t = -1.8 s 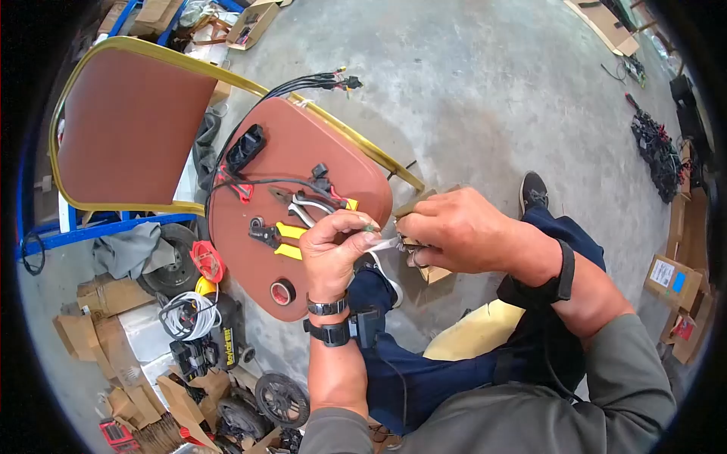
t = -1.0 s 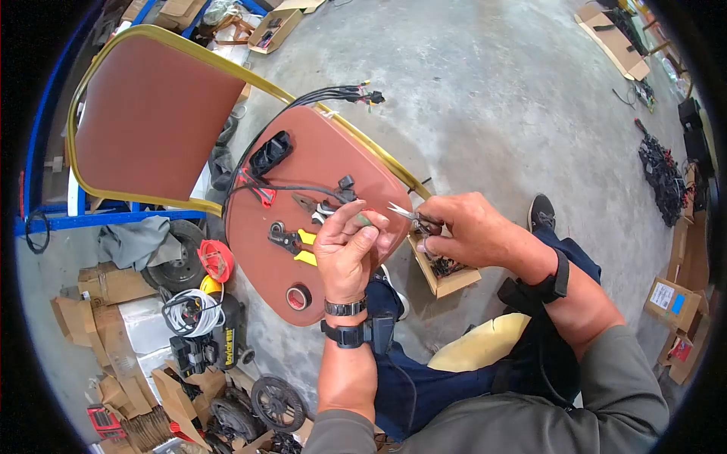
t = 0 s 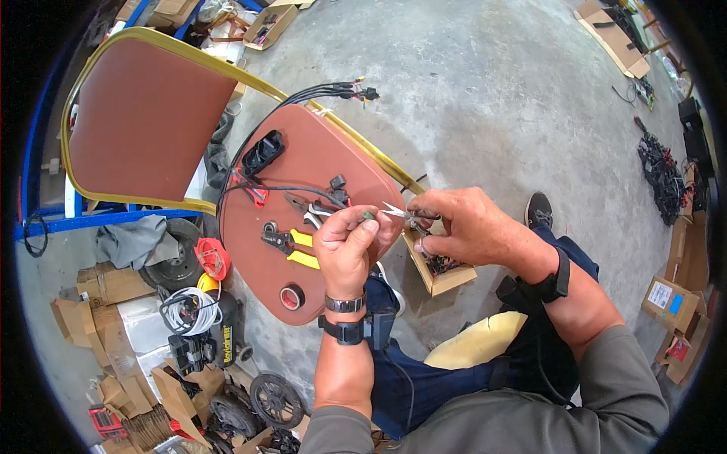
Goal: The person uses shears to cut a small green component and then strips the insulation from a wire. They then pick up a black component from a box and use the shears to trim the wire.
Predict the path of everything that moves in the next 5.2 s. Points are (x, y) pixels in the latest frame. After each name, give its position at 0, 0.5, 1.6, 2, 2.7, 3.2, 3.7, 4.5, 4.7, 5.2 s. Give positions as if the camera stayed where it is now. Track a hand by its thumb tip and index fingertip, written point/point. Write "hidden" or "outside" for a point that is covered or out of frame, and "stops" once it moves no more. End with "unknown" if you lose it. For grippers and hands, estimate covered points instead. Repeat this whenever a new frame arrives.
small metal scissors: (409, 216) (411, 215) (413, 200) (410, 190) (404, 189) (413, 208) (410, 221) (413, 218) stops
red wire with green connector: (367, 216) (367, 218) (405, 223) (400, 221) (395, 225) (379, 210) (390, 213) (378, 215) (385, 218) (393, 214)
left hand: (371, 222)/(374, 210) (366, 224)/(368, 209) (405, 232)/(398, 206) (395, 229)/(396, 218) (386, 232)/(392, 227) (377, 222)/(377, 209) (384, 221)/(388, 211) (382, 224)/(371, 214) (388, 226)/(376, 217) (393, 225)/(390, 214)
right hand: (427, 245)/(416, 211) (426, 243)/(417, 213) (420, 221)/(406, 191) (413, 215)/(402, 186) (403, 218)/(389, 195) (422, 239)/(413, 205) (426, 253)/(414, 215) (434, 245)/(419, 213) (438, 249)/(426, 217) (435, 248)/(426, 220)

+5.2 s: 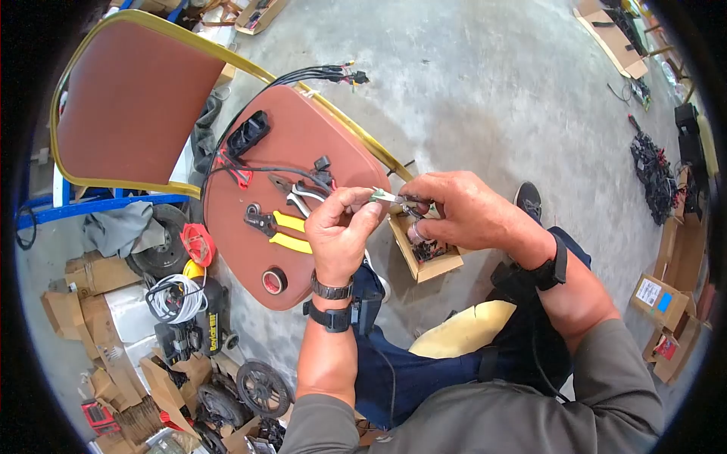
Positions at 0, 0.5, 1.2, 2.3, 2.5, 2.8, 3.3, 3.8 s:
right hand: (420, 230)/(412, 201) (415, 230)/(401, 192) (411, 234)/(392, 190) (417, 230)/(402, 199) (417, 228)/(404, 201) (415, 230)/(401, 196) (414, 233)/(401, 198) (417, 236)/(402, 205)

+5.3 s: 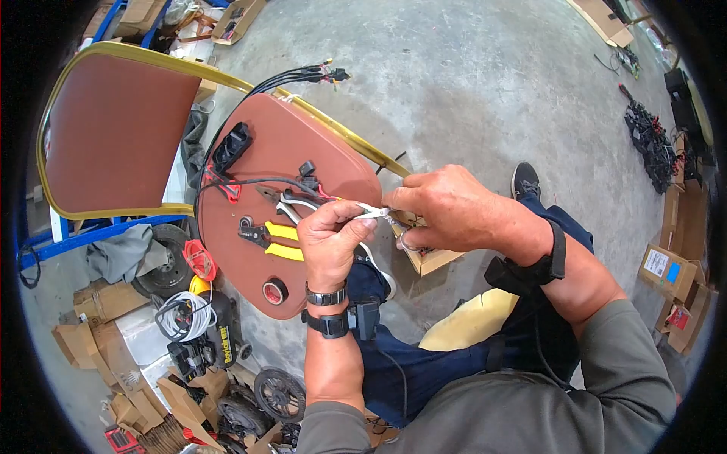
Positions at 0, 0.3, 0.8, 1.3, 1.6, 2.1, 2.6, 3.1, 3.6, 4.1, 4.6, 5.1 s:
small metal scissors: (385, 212) (388, 212) (389, 212) (385, 211) (386, 211) (387, 217) (382, 227) (389, 227) (393, 233) (392, 235) (402, 210) (412, 194)
red wire with green connector: (365, 212) (363, 213) (364, 213) (364, 212) (362, 212) (361, 218) (362, 222) (366, 224) (367, 230) (371, 234) (368, 230) (386, 204)
left hand: (367, 220)/(361, 208) (365, 221)/(361, 207) (366, 220)/(369, 209) (372, 221)/(367, 208) (371, 220)/(367, 206) (369, 228)/(364, 212) (368, 232)/(363, 221) (370, 235)/(363, 221) (374, 244)/(368, 227) (374, 246)/(365, 230) (367, 240)/(363, 225) (320, 219)/(318, 213)
right hand: (413, 235)/(402, 211) (417, 231)/(412, 212) (419, 227)/(414, 210) (416, 232)/(396, 206) (416, 229)/(414, 210) (418, 233)/(402, 213) (409, 249)/(411, 226) (416, 247)/(414, 227) (420, 244)/(416, 230) (417, 245)/(415, 232) (419, 233)/(409, 208) (408, 216)/(403, 185)

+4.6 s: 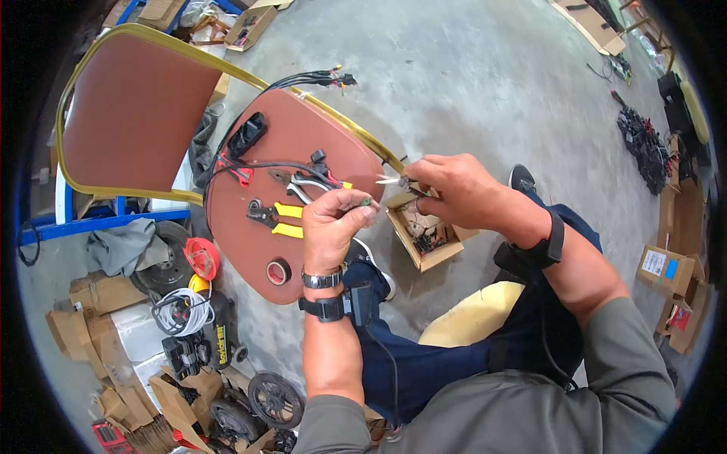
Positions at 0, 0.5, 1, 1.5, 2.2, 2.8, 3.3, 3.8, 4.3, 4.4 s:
small metal scissors: (404, 183) (413, 168) (424, 141) (425, 125) (416, 129) (420, 129) (400, 139) (430, 187) (413, 206) (414, 206)
red wire with green connector: (373, 204) (389, 178) stops
left hand: (372, 210)/(368, 197) (330, 186)/(329, 181) (194, 160)/(195, 161) (222, 148)/(218, 138) (223, 148)/(223, 134) (227, 151)/(227, 144) (231, 132)/(226, 124) (372, 192)/(366, 177) (383, 204)/(378, 189) (386, 205)/(383, 191)
right hand: (420, 205)/(411, 180) (410, 187)/(405, 160) (422, 164)/(418, 139) (421, 145)/(420, 124) (414, 147)/(412, 128) (417, 147)/(412, 127) (405, 164)/(396, 140) (451, 214)/(434, 191) (438, 234)/(423, 210) (437, 234)/(423, 212)

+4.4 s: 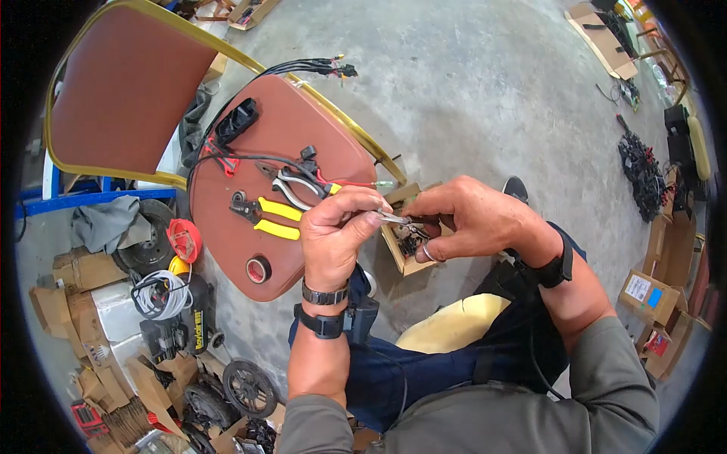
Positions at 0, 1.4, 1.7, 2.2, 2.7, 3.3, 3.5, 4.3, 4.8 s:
small metal scissors: (408, 220) (405, 226) (406, 227) (413, 230) (415, 232) (413, 225) (425, 226) (458, 175) (457, 164)
left hand: (378, 217)/(376, 202) (385, 216)/(387, 212) (383, 218)/(385, 210) (392, 221)/(396, 217) (397, 228)/(402, 225) (394, 221)/(398, 216) (390, 222)/(394, 217) (417, 231)/(420, 230) (408, 301)/(413, 287)
right hand: (428, 254)/(416, 227) (419, 257)/(421, 259) (415, 258)/(420, 258) (427, 263)/(412, 259) (427, 267)/(411, 261) (426, 262)/(423, 252) (435, 257)/(424, 249) (465, 215)/(448, 206) (456, 194)/(440, 184)

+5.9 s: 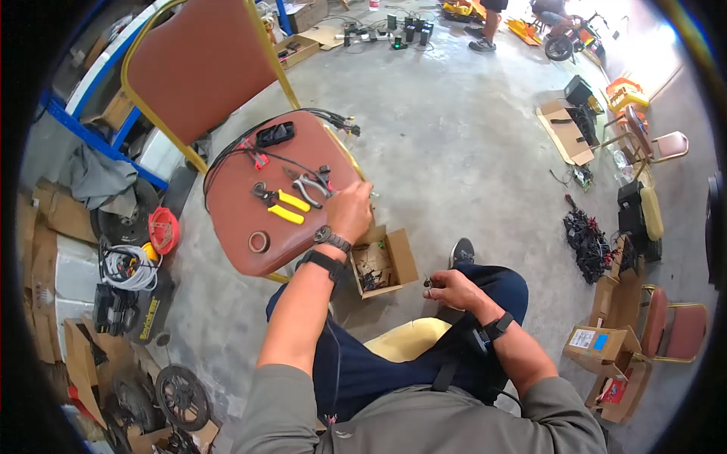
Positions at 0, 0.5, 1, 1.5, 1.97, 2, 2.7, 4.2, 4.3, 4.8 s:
small metal scissors: (429, 283) (384, 191) (376, 182) (372, 189) (371, 191) stops
red wire with green connector: (374, 194) (352, 172) (354, 164) (354, 180) (360, 187) (361, 187) (359, 192) stops
left hand: (365, 200)/(368, 188) (350, 176)/(350, 172) (355, 166)/(353, 159) (351, 183)/(353, 178) (358, 190)/(359, 182) (359, 191)/(360, 182) (355, 194)/(358, 187) (358, 196)/(359, 190) stops
right hand: (424, 295)/(429, 288) (383, 206)/(383, 190) (379, 196)/(378, 179) (376, 209)/(374, 186) (376, 212)/(374, 187) (376, 212)/(374, 187) (378, 210)/(375, 187) (383, 213)/(382, 198) stops

